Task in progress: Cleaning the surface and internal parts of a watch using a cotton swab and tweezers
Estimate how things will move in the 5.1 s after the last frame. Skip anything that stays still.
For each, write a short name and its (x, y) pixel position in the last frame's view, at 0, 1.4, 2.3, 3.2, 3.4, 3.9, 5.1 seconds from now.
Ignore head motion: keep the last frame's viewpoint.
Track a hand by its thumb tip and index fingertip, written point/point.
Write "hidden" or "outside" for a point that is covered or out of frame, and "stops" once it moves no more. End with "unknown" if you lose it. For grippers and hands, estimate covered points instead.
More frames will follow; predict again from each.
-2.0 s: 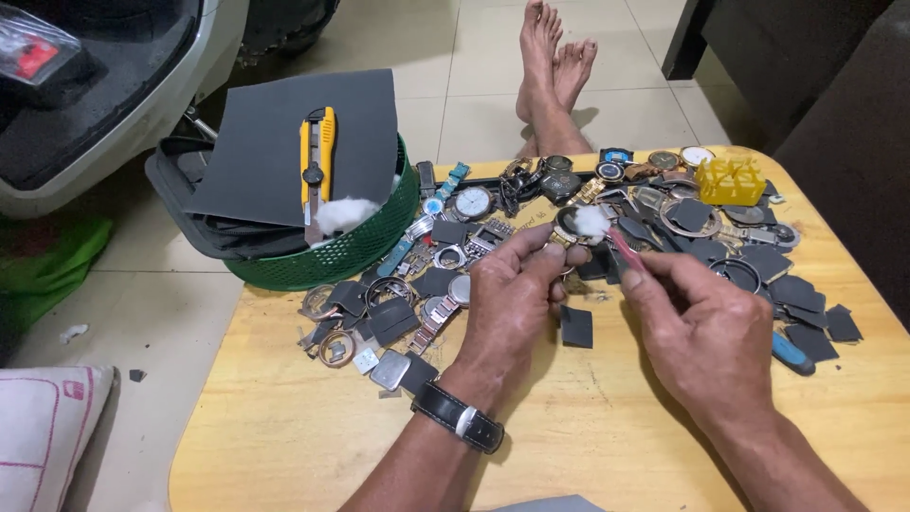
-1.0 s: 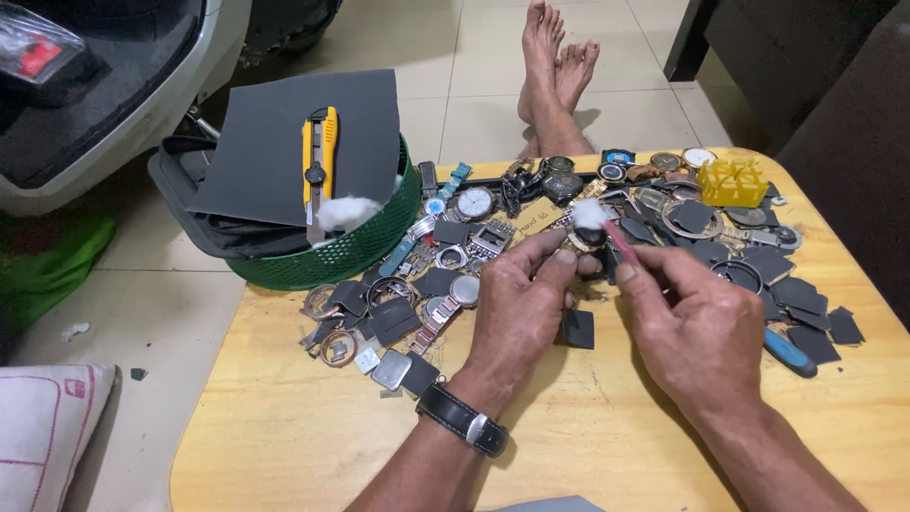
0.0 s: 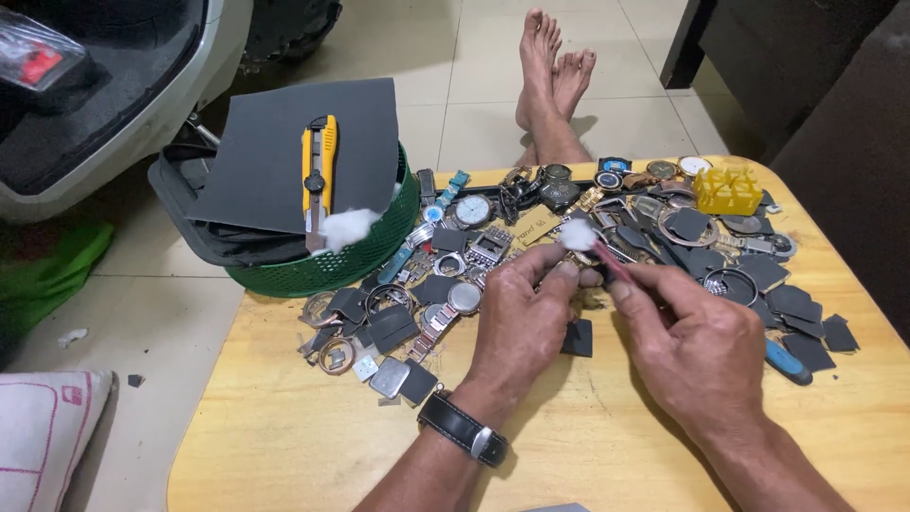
gold metal wristwatch: (584, 245) (580, 240) (583, 240) (579, 237) (569, 235) (565, 236) (581, 241)
small white cotton wad: (577, 235) (584, 223) (593, 220) (588, 226) (589, 232) (571, 236) (574, 230)
left hand: (570, 274)/(574, 248) (566, 265)/(564, 235) (567, 267)/(565, 240) (559, 267)/(563, 237) (554, 264)/(559, 235) (550, 259)/(555, 231) (565, 269)/(566, 238)

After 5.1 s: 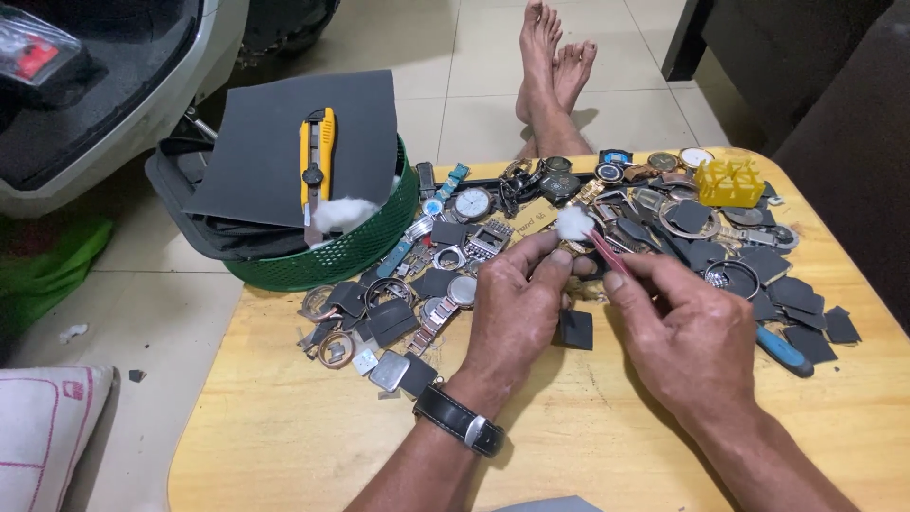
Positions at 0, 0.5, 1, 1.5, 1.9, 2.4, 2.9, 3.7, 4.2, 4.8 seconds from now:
small white cotton wad: (573, 223) (579, 222) (584, 218) (593, 220) (574, 229) (576, 225) (587, 217) (574, 232) (573, 231) (586, 222)
left hand: (565, 262)/(565, 231) (563, 261)/(567, 231) (564, 261)/(559, 233) (560, 259)/(562, 233) (557, 260)/(564, 235) (555, 259)/(563, 234) (561, 260)/(560, 230) (554, 241)/(565, 240) (552, 243)/(563, 237) (556, 256)/(561, 238)
right hand: (617, 281)/(616, 259) (620, 280)/(620, 260) (623, 273)/(627, 253) (630, 276)/(636, 255) (616, 286)/(618, 268) (616, 283)/(614, 264) (626, 271)/(626, 258) (622, 302)/(622, 272) (622, 287)/(619, 266) (629, 278)/(631, 259)

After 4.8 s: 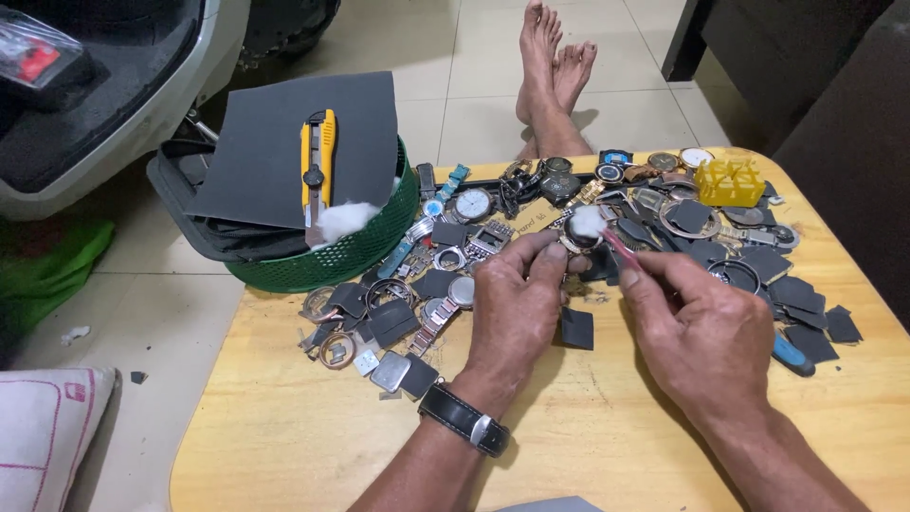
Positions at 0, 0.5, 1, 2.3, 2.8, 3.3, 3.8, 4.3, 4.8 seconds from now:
red tweezers: (623, 252) (620, 257) (626, 255) (618, 258) (613, 255) (620, 250) (602, 262) (618, 247) (625, 249)
small white cotton wad: (589, 220) (584, 223) (590, 224) (582, 224) (578, 221) (586, 217) (565, 232) (585, 216) (589, 218)
right hand: (632, 277)/(634, 257) (626, 281)/(625, 264) (636, 279)/(633, 267) (626, 281)/(625, 268) (620, 279)/(623, 260) (628, 273)/(630, 253) (611, 289)/(609, 270) (622, 272)/(627, 254) (631, 274)/(632, 260)

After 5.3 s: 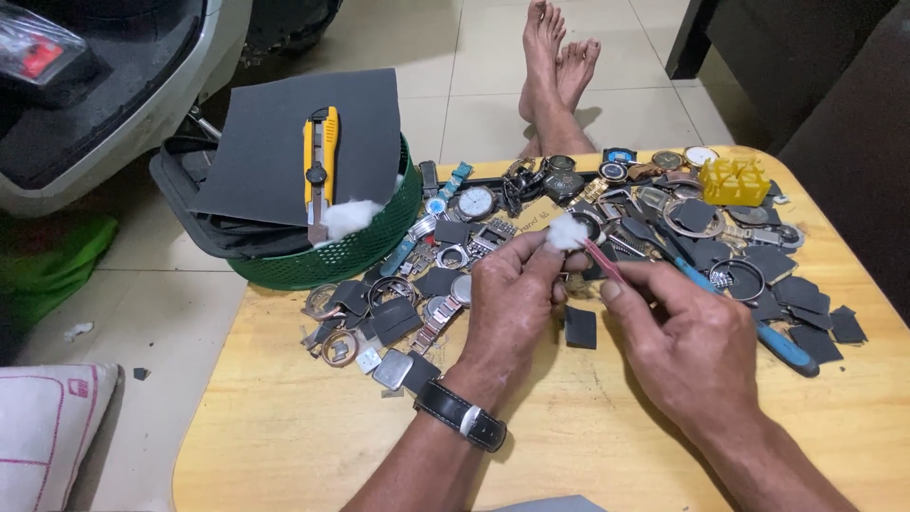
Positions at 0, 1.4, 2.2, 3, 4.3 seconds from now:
left hand: (564, 251)/(569, 233) (564, 238)/(569, 243) (556, 243)/(567, 234) (564, 254)/(571, 238) (565, 238)/(572, 251)

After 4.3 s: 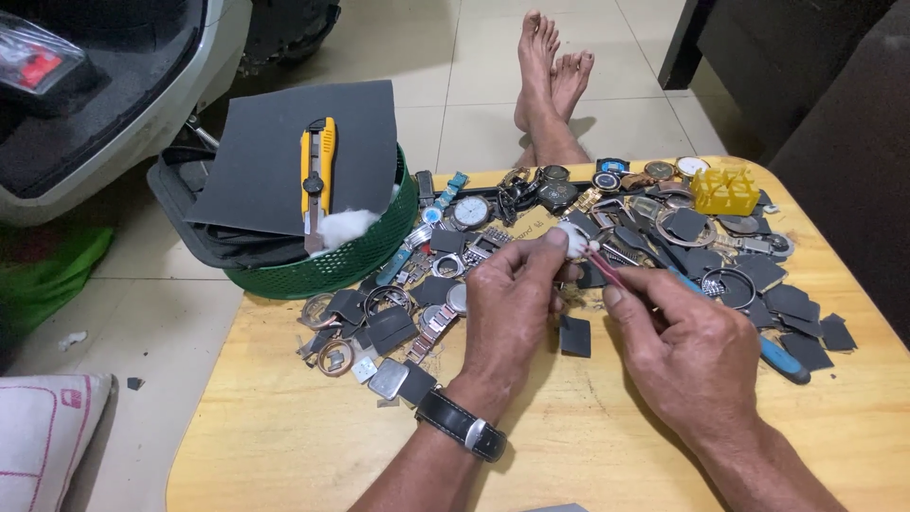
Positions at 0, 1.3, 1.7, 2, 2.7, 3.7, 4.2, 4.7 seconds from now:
left hand: (559, 246)/(566, 259) (554, 250)/(561, 251) (552, 251)/(561, 254) (557, 255)/(565, 258) (564, 260)/(571, 250) stops

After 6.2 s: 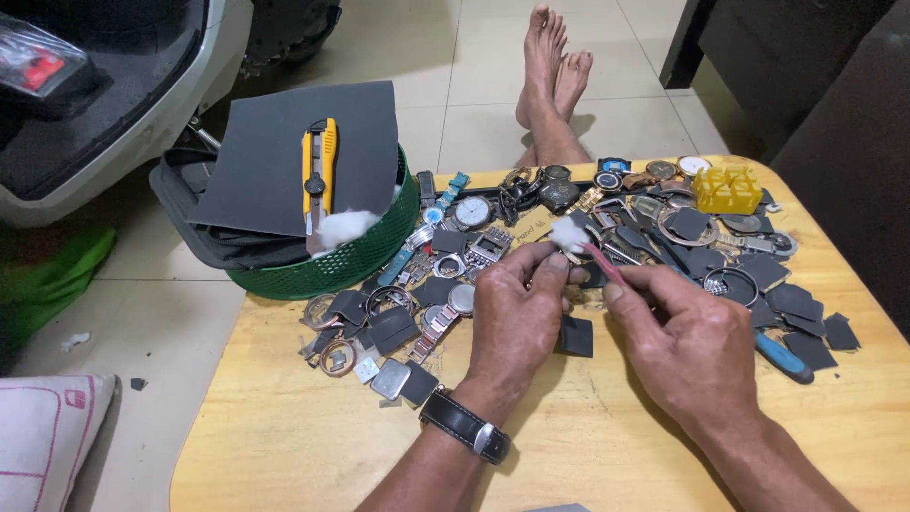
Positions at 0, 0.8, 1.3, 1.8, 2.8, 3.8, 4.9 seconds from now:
small white cotton wad: (567, 235) (578, 226) (582, 221) (574, 238) (572, 235) (568, 254) (576, 241)
right hand: (616, 293)/(613, 278) (621, 285)/(619, 269) (625, 279)/(628, 265) (619, 299)/(618, 283) stops

